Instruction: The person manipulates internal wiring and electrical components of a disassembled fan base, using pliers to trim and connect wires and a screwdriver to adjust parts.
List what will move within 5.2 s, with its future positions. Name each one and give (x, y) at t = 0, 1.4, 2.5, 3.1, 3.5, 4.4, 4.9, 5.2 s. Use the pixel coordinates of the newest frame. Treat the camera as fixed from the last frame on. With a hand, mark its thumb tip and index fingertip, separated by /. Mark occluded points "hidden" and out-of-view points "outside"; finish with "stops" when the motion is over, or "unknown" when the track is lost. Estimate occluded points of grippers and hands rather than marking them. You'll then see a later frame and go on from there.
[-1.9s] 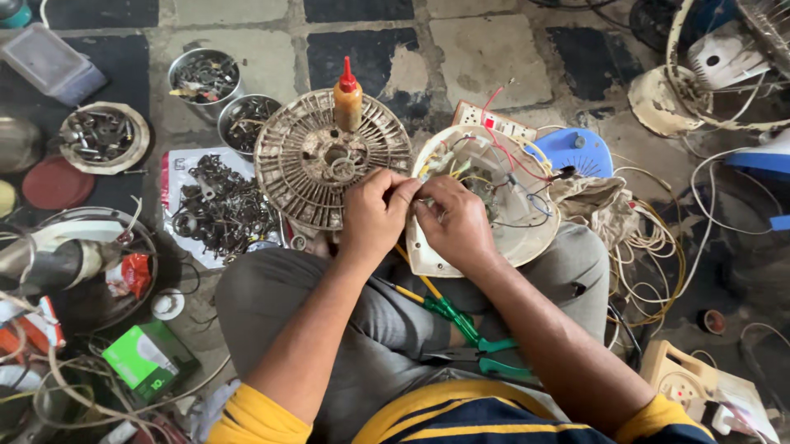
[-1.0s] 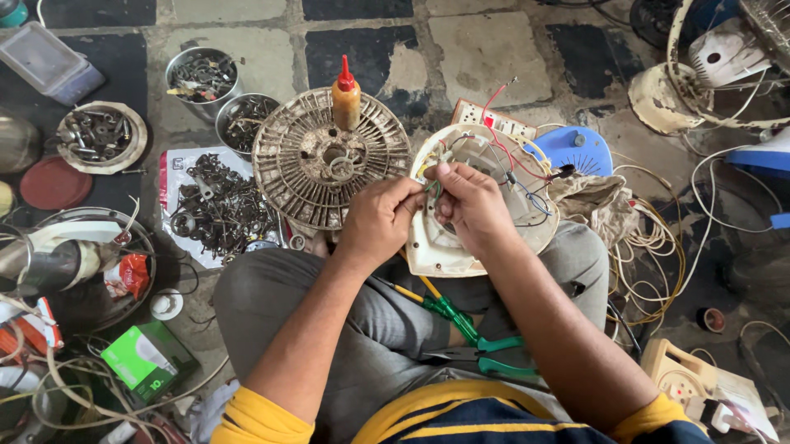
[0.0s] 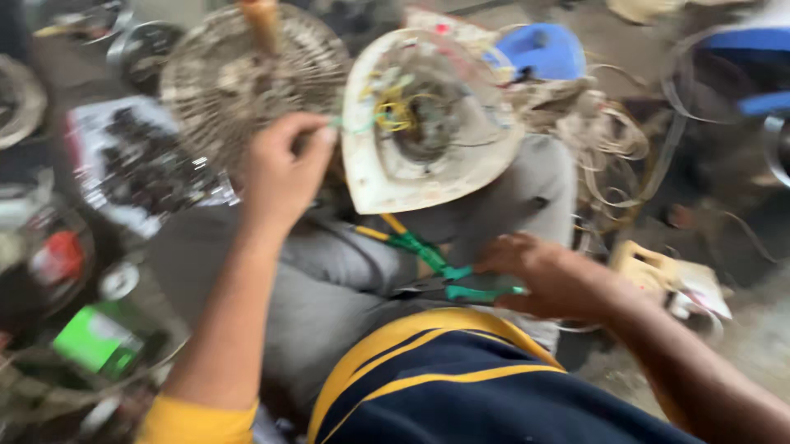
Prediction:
white fan base housing with wiring: (426, 123) (422, 118) (425, 56) (436, 46) (462, 40) (476, 43) (491, 38) (496, 46)
dirty brown rag: (562, 109) (562, 109) (562, 109) (562, 109) (562, 109) (689, 113) (739, 95) (778, 81)
left hand: (327, 130)/(325, 121) (365, 80)/(359, 70) (349, 42)/(360, 33) (355, 79)/(360, 66) (387, 70)/(387, 64) (424, 72)/(426, 71) (444, 70)/(444, 69) (448, 75)/(450, 71)
right hand: (494, 301)/(475, 267) (476, 146)/(463, 138) (489, 104)/(480, 99) (621, 105)/(606, 89) (595, 145)/(615, 113) outside unknown

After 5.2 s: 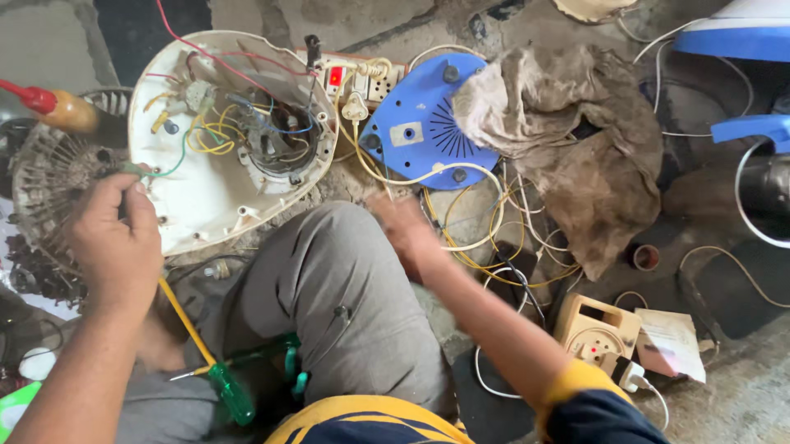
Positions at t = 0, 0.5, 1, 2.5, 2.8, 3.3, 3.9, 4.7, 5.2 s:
white fan base housing with wiring: (228, 139) (240, 147) (234, 138) (250, 132) (268, 128) (266, 120) (262, 120) (266, 128) (271, 125)
blue vented base plate: (430, 123) (430, 123) (431, 114) (429, 149) stops
red-handled wire cutter: (536, 130) (536, 130) (536, 130) (536, 130) (529, 129) (520, 128) (607, 90) (402, 244) (367, 289)
left hand: (135, 192)/(141, 185) (144, 193)/(145, 189) (149, 191)/(152, 189) (140, 182)/(139, 174) (156, 184)/(149, 173) (152, 175)/(140, 173) (149, 178)/(140, 175) (125, 208)/(124, 193) (102, 213)/(93, 199)
right hand: (391, 233)/(379, 207) (390, 230)/(379, 216) (450, 174)/(466, 158) (488, 155)/(489, 152) (545, 157)/(530, 141) (546, 154)/(557, 143) (619, 106)/(635, 102) (463, 236)/(468, 226) (368, 303)/(383, 249)

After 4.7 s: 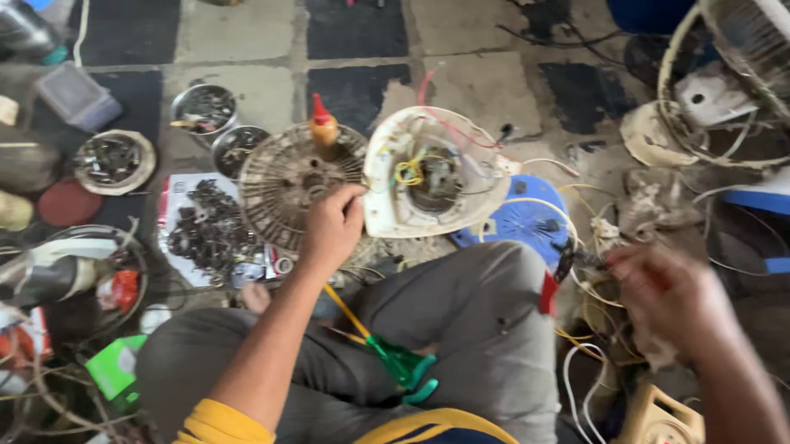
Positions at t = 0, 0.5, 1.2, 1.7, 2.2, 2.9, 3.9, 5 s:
red-handled wire cutter: (570, 269) (540, 297) (393, 246) (401, 247) (447, 288) (493, 288) (472, 324) (481, 325)
short green wire piece: hidden (354, 191) (339, 210) (334, 214) (267, 191) (230, 179) (238, 175) hidden
left hand: (361, 199)/(361, 189) (344, 198)/(339, 187) (352, 223)/(347, 215) (350, 229)/(344, 224) (265, 177)/(258, 171) (247, 190)/(233, 173) (355, 157)/(349, 154) (385, 150)/(387, 149)
right hand: (626, 269)/(620, 266) (531, 312)/(543, 273) (390, 253)/(394, 266) (396, 242)/(399, 264) (437, 303)/(448, 254) (478, 298)/(513, 254) (464, 332)/(492, 281) (489, 339)/(504, 288)

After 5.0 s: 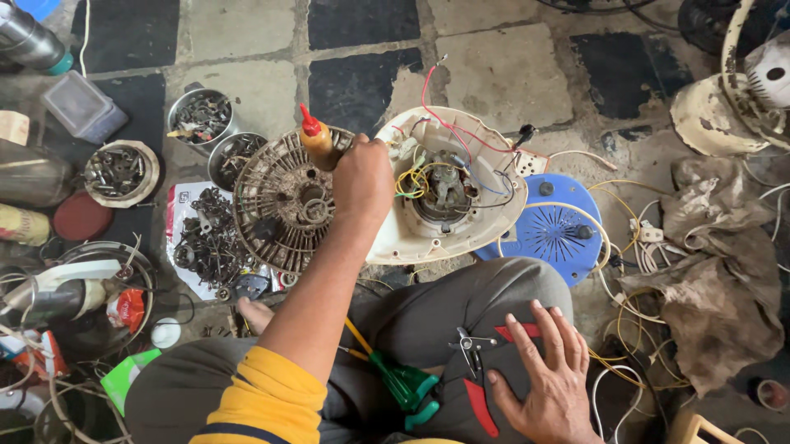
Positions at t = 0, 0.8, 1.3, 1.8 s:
left hand: (377, 159)/(380, 157) (383, 164)/(389, 156) (384, 167)/(385, 159) (386, 179)/(381, 160)

